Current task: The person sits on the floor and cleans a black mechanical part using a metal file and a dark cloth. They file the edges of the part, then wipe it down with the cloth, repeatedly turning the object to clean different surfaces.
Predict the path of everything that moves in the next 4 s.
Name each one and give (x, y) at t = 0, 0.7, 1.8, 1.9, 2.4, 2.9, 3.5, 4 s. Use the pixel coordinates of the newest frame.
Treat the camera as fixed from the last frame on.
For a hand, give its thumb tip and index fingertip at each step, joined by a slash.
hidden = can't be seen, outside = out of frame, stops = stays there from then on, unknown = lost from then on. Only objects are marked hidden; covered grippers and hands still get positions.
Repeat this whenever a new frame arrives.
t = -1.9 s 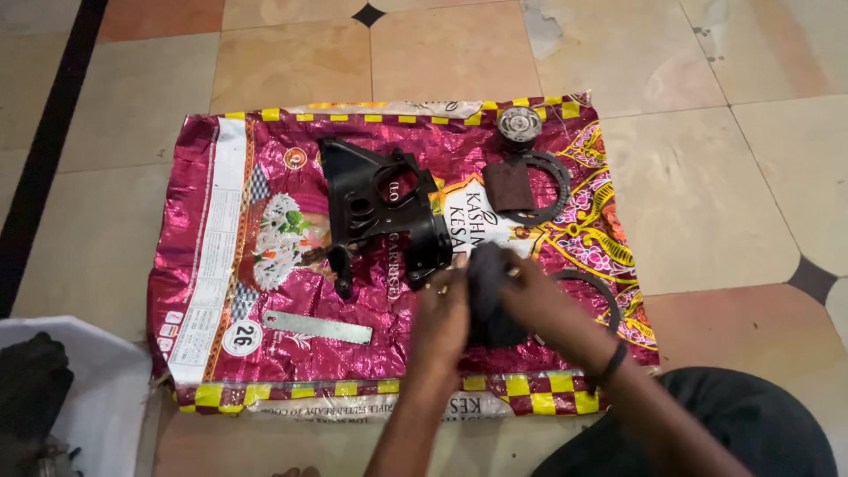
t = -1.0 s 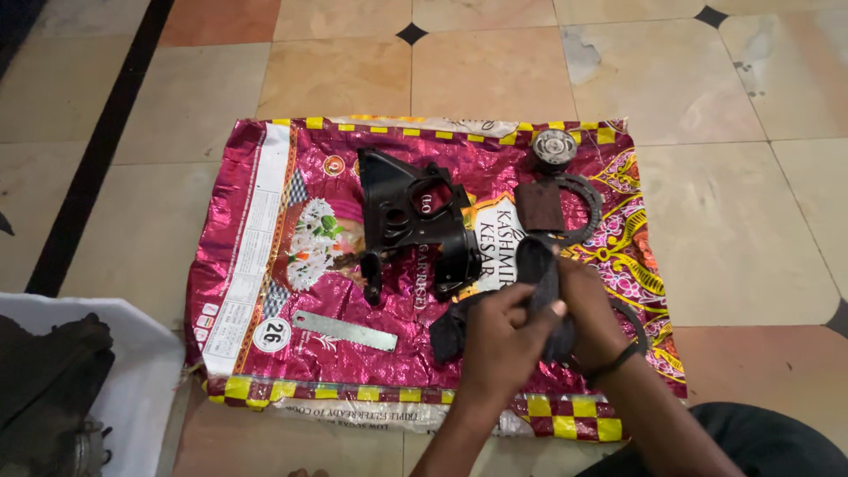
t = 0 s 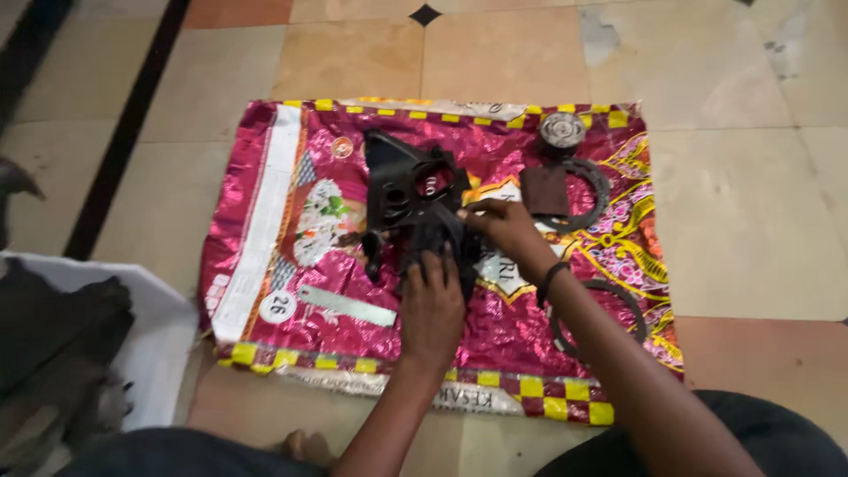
dark cloth: (435, 252) (436, 298) (421, 314) (415, 321) (354, 308) (353, 307) (363, 309) (354, 309)
black mechanical housing: (416, 199) (415, 205) (413, 200) (413, 201) (410, 196) (407, 191) stops
flat metal file: (347, 306) (354, 297) (300, 308) stops
left hand: (448, 282)/(443, 243) (423, 287)/(446, 246) (403, 295)/(399, 287) (406, 286)/(385, 278) (410, 255)/(402, 244) (405, 264)/(403, 259) (416, 271)/(416, 251) (416, 268)/(415, 265)
right hand: (465, 214)/(466, 211) (455, 221)/(453, 222) (452, 213)/(452, 216) (453, 212)/(452, 216) (450, 213)/(450, 219) (451, 217)/(466, 202) (440, 252)/(439, 246) (439, 267)/(447, 268)

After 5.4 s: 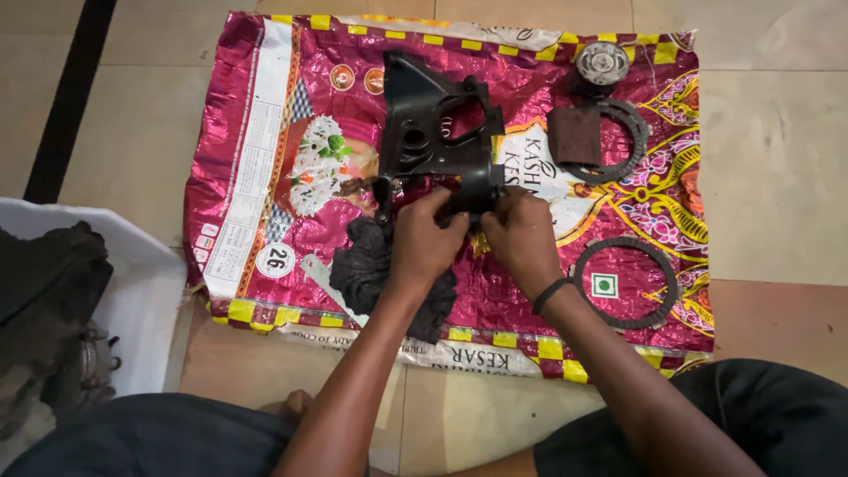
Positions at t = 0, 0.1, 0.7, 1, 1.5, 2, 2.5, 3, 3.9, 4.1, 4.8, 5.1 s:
dark cloth: (387, 276) (389, 280) (390, 278) (392, 279) (393, 281) (396, 280) (377, 296) (404, 264) (426, 243) (426, 247) (448, 221) (407, 256)
black mechanical housing: (439, 140) (440, 145) (432, 140) (434, 142) (427, 144) (426, 139) (431, 135) (436, 131) (448, 127) (446, 133) (457, 129) (459, 136)
left hand: (465, 211)/(456, 204) (469, 217)/(458, 206) (449, 218)/(450, 207) (442, 221)/(439, 206) (465, 213)/(445, 202) (425, 223)/(433, 196) (391, 241)/(388, 235) (428, 238)/(453, 213) (457, 229)/(461, 191) (456, 243)/(457, 224) (443, 216)/(458, 189) (365, 235)/(375, 224)
right hand: (488, 216)/(502, 218) (491, 213)/(504, 215) (461, 220)/(493, 221) (474, 220)/(493, 219) (490, 215)/(491, 209) (468, 219)/(487, 219) (470, 214)/(485, 218) (480, 223)/(490, 216) (502, 177)/(525, 155) (493, 167)/(496, 152) (500, 188)/(504, 159) (498, 189)/(506, 154)

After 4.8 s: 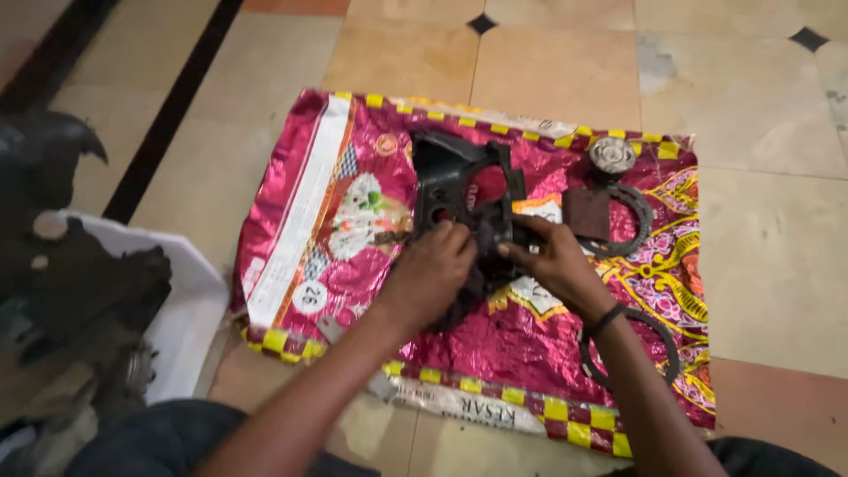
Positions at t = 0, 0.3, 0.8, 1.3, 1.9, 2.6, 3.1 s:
dark cloth: (457, 276) (420, 304) (422, 250) (419, 253) (426, 260) (424, 253) (391, 275)
black mechanical housing: (469, 199) (471, 204) (465, 202) (464, 211) (469, 211) (455, 211) (465, 214)
left hand: (454, 271)/(468, 249) (385, 283)/(394, 274) (471, 282)/(494, 230) (465, 288)/(499, 222) (436, 283)/(451, 265) (446, 275)/(459, 232) (370, 246)/(375, 237)
right hand: (504, 251)/(508, 226) (503, 251)/(511, 222) (508, 249)/(507, 220) (505, 250)/(504, 226) (502, 267)/(504, 221) (492, 263)/(495, 224) (500, 264)/(507, 222)

